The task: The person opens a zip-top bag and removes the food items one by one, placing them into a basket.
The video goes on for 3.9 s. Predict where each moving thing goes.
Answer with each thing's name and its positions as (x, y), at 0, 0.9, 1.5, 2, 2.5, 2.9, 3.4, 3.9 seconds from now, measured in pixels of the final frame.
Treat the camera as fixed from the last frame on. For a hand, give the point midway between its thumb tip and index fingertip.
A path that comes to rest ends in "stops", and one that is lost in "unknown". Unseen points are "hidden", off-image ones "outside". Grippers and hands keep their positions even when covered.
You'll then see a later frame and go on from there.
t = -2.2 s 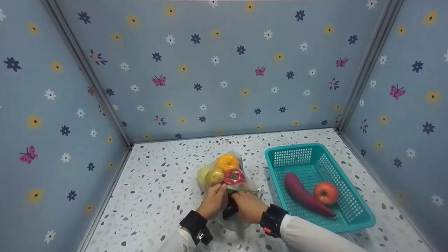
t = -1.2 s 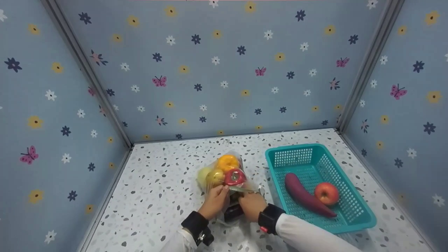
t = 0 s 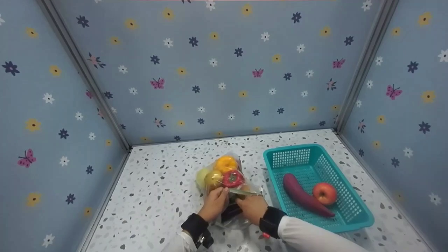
dark purple eggplant: (232, 212) (230, 217) (244, 210) (259, 178) (281, 167) (280, 177) (281, 183) (281, 186)
right hand: (237, 202) (234, 216) (252, 211) (264, 183) (280, 175) (279, 184) (280, 194) (280, 194)

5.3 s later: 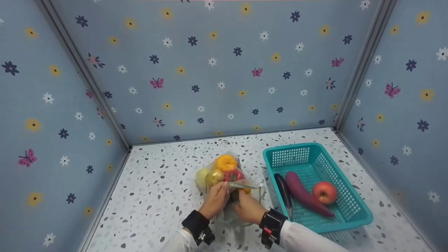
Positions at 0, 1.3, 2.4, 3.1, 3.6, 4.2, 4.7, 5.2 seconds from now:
red bell pepper: (234, 177) (234, 206) (264, 174) (293, 163) (299, 169) (304, 172) stops
right hand: (230, 194) (226, 205) (253, 174) (285, 160) (294, 168) (298, 170) (290, 170) (257, 175)

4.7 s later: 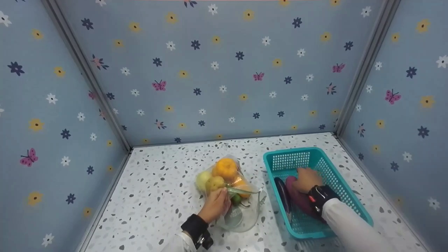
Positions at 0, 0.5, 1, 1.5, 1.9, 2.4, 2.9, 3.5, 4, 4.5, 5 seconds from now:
yellow-orange mango: (241, 188) (241, 188) (241, 188) (241, 188) (241, 188) (239, 185) (238, 183) (238, 183) (238, 186) (238, 191) (238, 197)
right hand: (291, 174) (257, 178) (238, 199) (231, 203) (233, 202) unknown

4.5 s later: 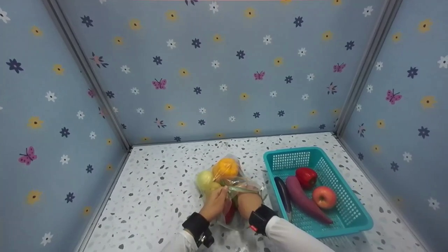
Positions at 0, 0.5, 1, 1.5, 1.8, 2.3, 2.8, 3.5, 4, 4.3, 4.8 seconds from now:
yellow-orange mango: (238, 190) (238, 196) (238, 203) (244, 202) (251, 194) (266, 180) (290, 177) (296, 201) (301, 212) (307, 223) (307, 223)

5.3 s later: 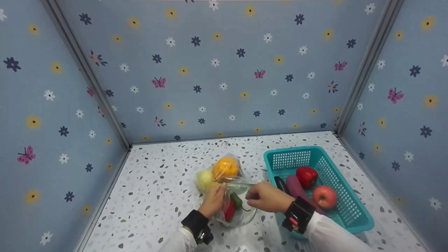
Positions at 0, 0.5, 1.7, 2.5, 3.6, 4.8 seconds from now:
red bell pepper: (229, 209) (229, 209) (227, 209) (230, 211) (238, 208) (258, 187)
right hand: (242, 198) (232, 209) (222, 207) (224, 212) (234, 205) (251, 180)

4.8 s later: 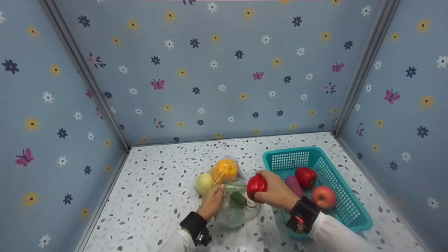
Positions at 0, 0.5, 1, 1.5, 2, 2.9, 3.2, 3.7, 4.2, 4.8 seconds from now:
red bell pepper: (257, 188) (277, 176) (290, 175) (284, 182) (282, 183) (286, 185) stops
right hand: (251, 181) (271, 170) (286, 170) (279, 177) (274, 174) (238, 186) (232, 194) (231, 196) stops

